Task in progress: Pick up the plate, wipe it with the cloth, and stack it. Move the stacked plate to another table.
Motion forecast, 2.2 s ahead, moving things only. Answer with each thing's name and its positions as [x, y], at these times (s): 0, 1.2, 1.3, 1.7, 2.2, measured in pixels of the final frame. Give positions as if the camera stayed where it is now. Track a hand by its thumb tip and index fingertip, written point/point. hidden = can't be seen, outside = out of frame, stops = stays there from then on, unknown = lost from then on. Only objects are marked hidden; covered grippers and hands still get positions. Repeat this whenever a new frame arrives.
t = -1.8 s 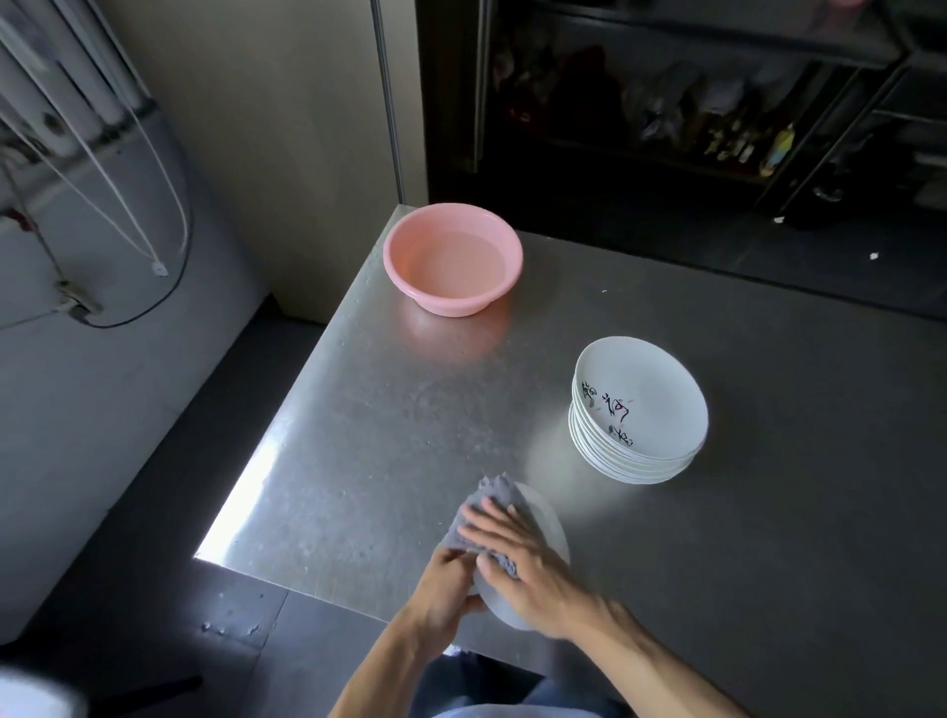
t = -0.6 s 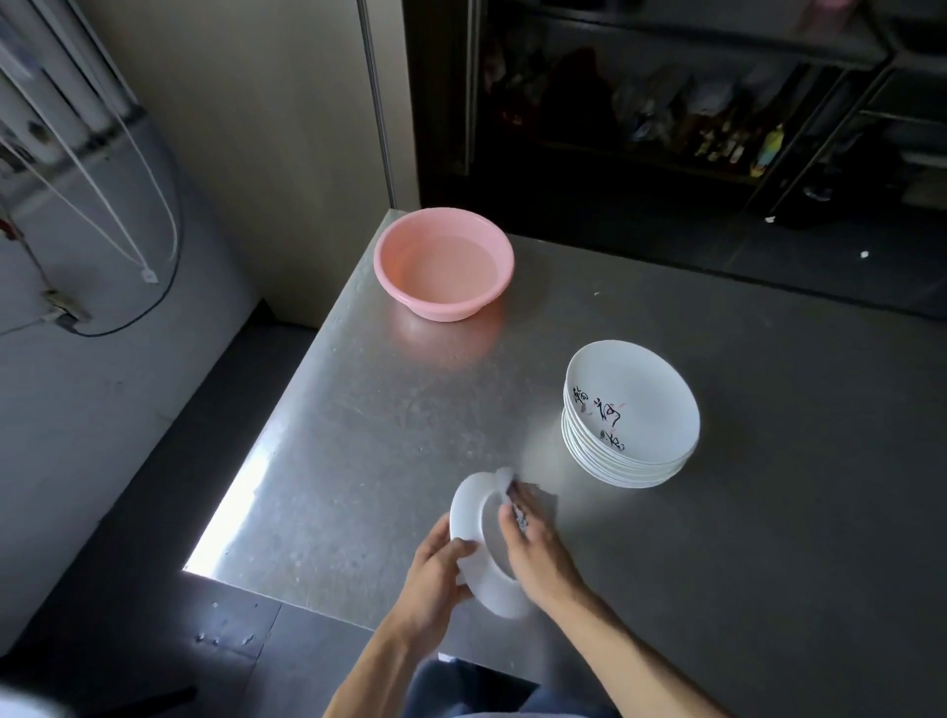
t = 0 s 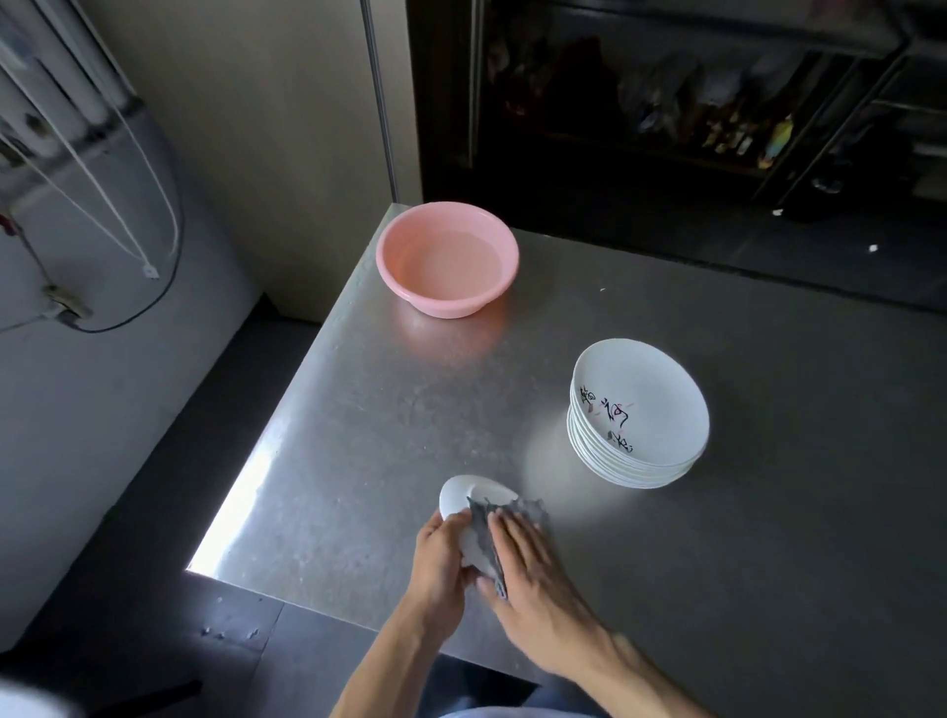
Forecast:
gray cloth: [500, 526] [507, 523] [510, 512] [507, 499] [501, 480]
white plate with calligraphy: [479, 526] [455, 506] [433, 498] [413, 467] [619, 394]
left hand: [472, 522]/[486, 515] [391, 494]/[414, 475] [366, 494]/[386, 470] [332, 474]/[356, 450] [543, 367]/[557, 355]
right hand: [481, 576]/[495, 512] [491, 564]/[481, 532] [517, 527]/[499, 519] [504, 455]/[514, 431] [688, 439]/[689, 397]

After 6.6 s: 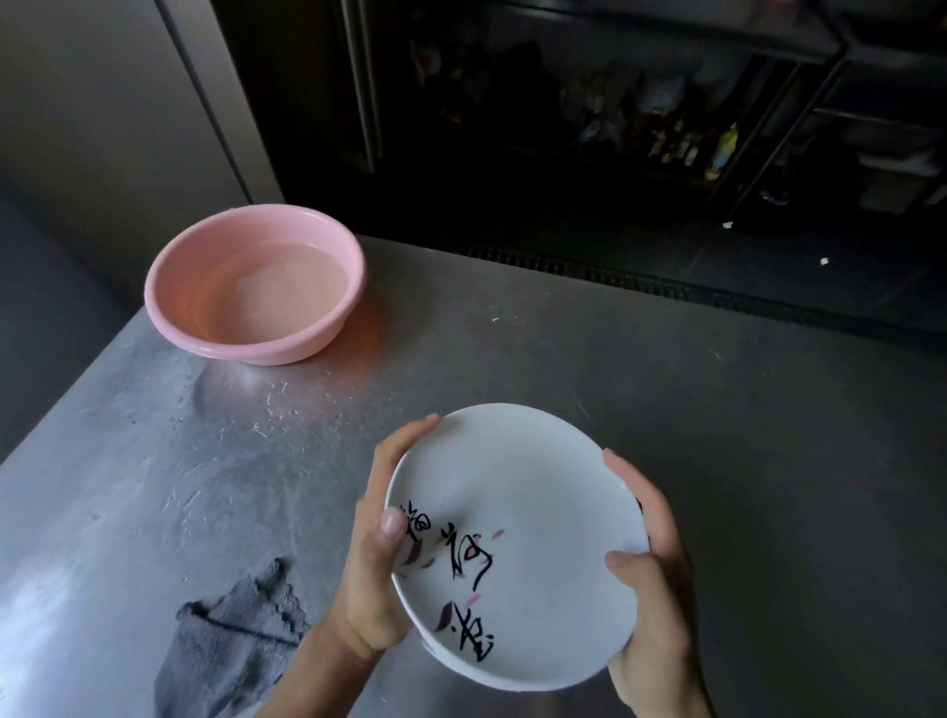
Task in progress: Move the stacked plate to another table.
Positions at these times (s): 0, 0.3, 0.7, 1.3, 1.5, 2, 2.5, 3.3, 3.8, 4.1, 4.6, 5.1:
white plate with calligraphy: [518, 545] [519, 554] [512, 561] [672, 673] outside outside hidden outside outside outside outside outside
stack of white plates: [518, 554] [520, 563] [514, 569] [656, 672] outside outside hidden outside outside outside outside outside
left hand: [421, 491]/[438, 422] [428, 482]/[427, 432] [419, 493]/[431, 422] [495, 617]/[488, 470] [526, 699]/[498, 541] outside unknown
right hand: [615, 567]/[608, 456] [621, 580]/[599, 483] [630, 581]/[610, 473] [731, 593]/[696, 482] [759, 639]/[689, 513] outside outside outside outside outside/[539, 717] [632, 703]/[611, 692] [628, 694]/[613, 676]

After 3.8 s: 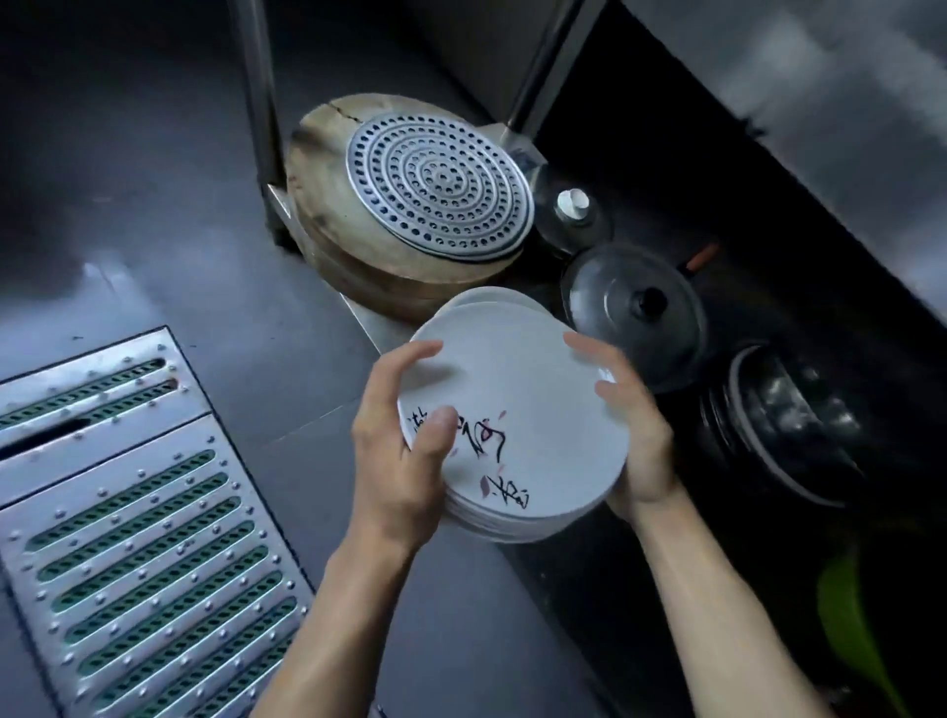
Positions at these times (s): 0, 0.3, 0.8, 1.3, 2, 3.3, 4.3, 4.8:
white plate with calligraphy: [513, 410] [572, 465] [626, 542] [617, 533] [626, 499] stops
stack of white plates: [513, 423] [571, 475] [621, 557] [612, 549] [617, 510] stops
left hand: [461, 401]/[448, 349] [537, 447]/[527, 400] [603, 521]/[600, 484] [586, 497]/[593, 482] [593, 475]/[615, 448] [584, 496]/[590, 464] unknown
right hand: [596, 383]/[564, 346] [642, 431]/[615, 398] [682, 532]/[659, 506] [664, 536]/[650, 516] [664, 524]/[667, 498] [610, 499]/[625, 468] unknown

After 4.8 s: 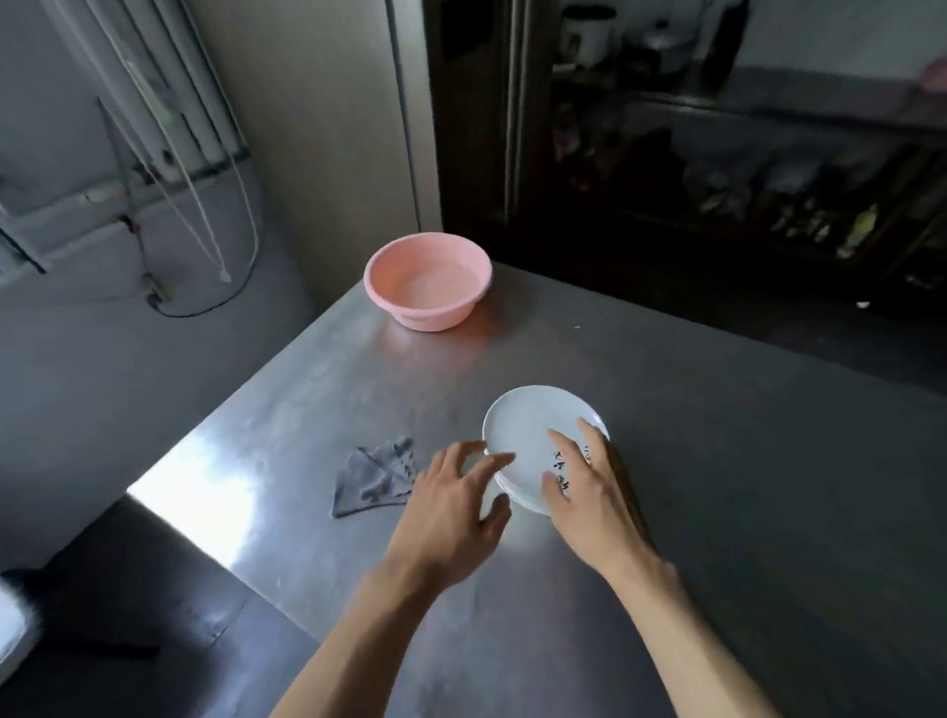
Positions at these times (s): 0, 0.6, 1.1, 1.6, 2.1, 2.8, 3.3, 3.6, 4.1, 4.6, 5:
stack of white plates: [545, 447] [543, 449] [543, 449] [545, 449] [543, 473] [434, 663] outside outside outside [597, 709] [640, 704]
left hand: [499, 500]/[506, 451] [508, 425]/[523, 409] [512, 408]/[513, 386] [503, 419]/[511, 383] [499, 449]/[506, 409] [360, 693]/[345, 600] outside outside outside outside/[551, 682] [603, 688]/[602, 656]
right hand: [548, 479]/[553, 439] [586, 455]/[588, 426] [584, 455]/[594, 421] [585, 458]/[597, 423] [590, 485]/[596, 440] [509, 632]/[476, 558] outside outside outside [629, 695]/[613, 648] [673, 704]/[658, 664]

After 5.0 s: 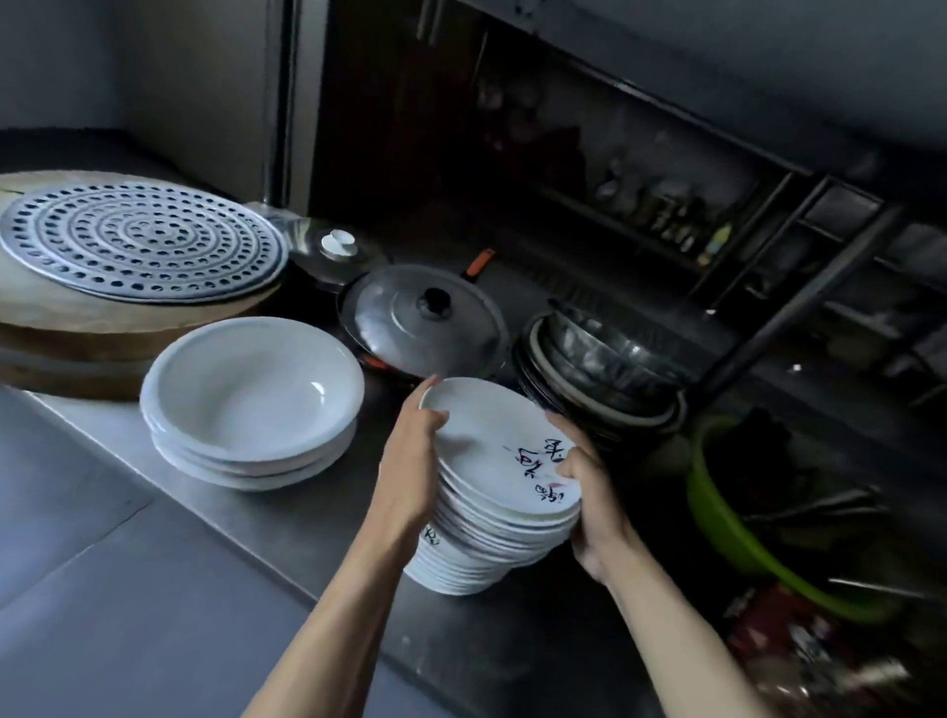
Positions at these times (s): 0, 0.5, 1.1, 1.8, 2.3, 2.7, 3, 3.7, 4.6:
stack of white plates: [499, 468] [498, 477] [482, 466] [473, 462] [469, 471] [469, 474] [470, 474] stops
left hand: [439, 412]/[447, 369] [436, 421]/[448, 394] [414, 401]/[446, 398] [414, 400]/[419, 376] [422, 427]/[422, 386] [434, 484]/[400, 408] [437, 493]/[402, 412] [460, 538]/[404, 416] [443, 464]/[422, 407]
right hand: [556, 468]/[538, 414] [551, 478]/[537, 434] [537, 466]/[534, 425] [521, 471]/[526, 425] [514, 470]/[526, 434] [475, 553]/[536, 460] [468, 570]/[539, 457] [525, 482]/[550, 443] [543, 481]/[555, 443]

